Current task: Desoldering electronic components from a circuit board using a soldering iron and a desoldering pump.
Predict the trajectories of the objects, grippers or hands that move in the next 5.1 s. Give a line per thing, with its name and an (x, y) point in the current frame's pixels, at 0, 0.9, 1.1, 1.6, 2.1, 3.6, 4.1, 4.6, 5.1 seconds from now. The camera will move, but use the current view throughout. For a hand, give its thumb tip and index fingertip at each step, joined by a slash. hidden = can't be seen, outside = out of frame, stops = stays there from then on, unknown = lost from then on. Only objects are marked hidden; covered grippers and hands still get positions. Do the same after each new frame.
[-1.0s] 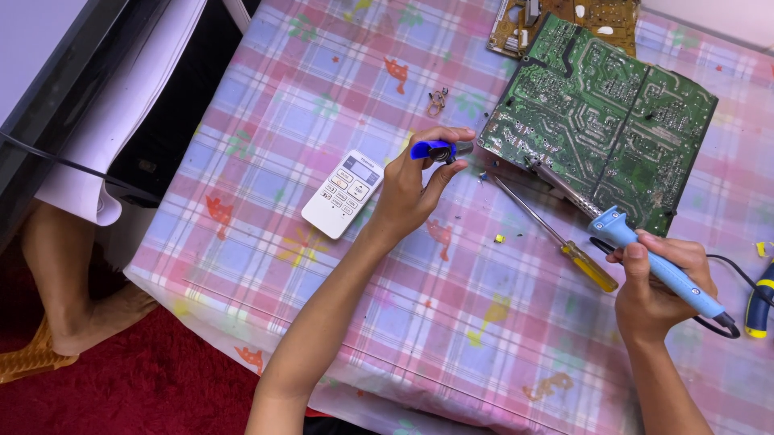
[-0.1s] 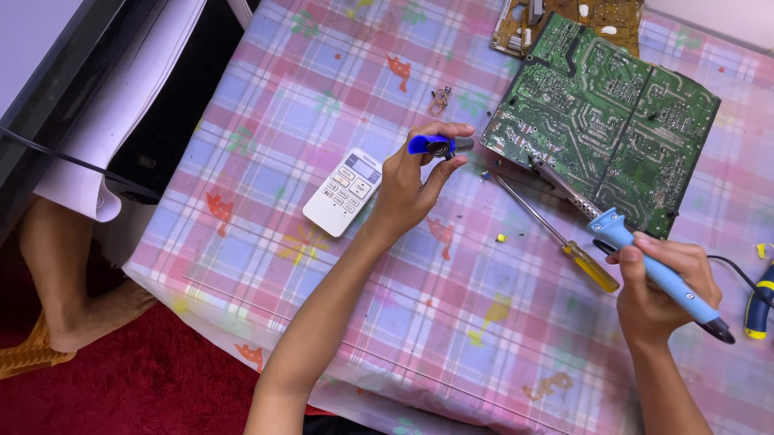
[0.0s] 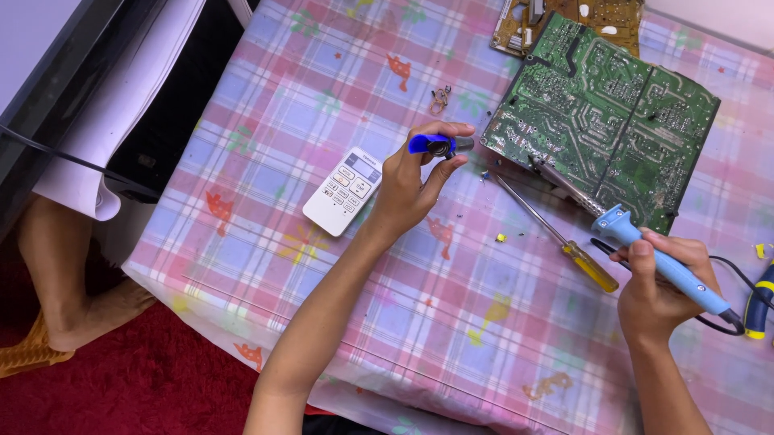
light blue soldering iron: (631, 240) (630, 248) (625, 248) (621, 247) (623, 250) (609, 251) (608, 253) (613, 252) (626, 233)
left hand: (467, 159)/(455, 130) (465, 160)/(453, 131) (465, 161)/(454, 131) (463, 161)/(452, 132) (464, 161)/(452, 133) (462, 152)/(446, 122) (458, 150)/(439, 122) (454, 155)/(434, 123) (454, 154)/(433, 126)
right hand: (642, 239)/(654, 240) (629, 247)/(646, 245) (616, 248)/(638, 248) (614, 248)/(637, 249) (618, 248)/(638, 248) (597, 252)/(616, 247) (598, 253)/(617, 251) (605, 247)/(624, 246) (634, 236)/(642, 238)

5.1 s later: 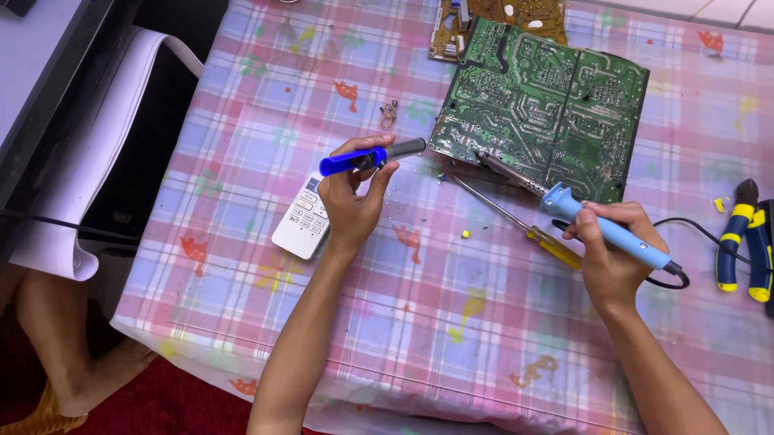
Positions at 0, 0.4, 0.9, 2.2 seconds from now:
light blue soldering iron: (577, 210) (582, 206) (586, 206) (578, 93)
blue and grey desoldering pump: (375, 156) (372, 160) (368, 158) (358, 151)
left hand: (398, 164)/(372, 142) (396, 167)/(366, 143) (393, 165)/(363, 142) (383, 157)/(351, 136)
right hand: (584, 212)/(592, 213) (590, 205)/(604, 205) (594, 205)/(605, 204) (572, 98)/(583, 73)

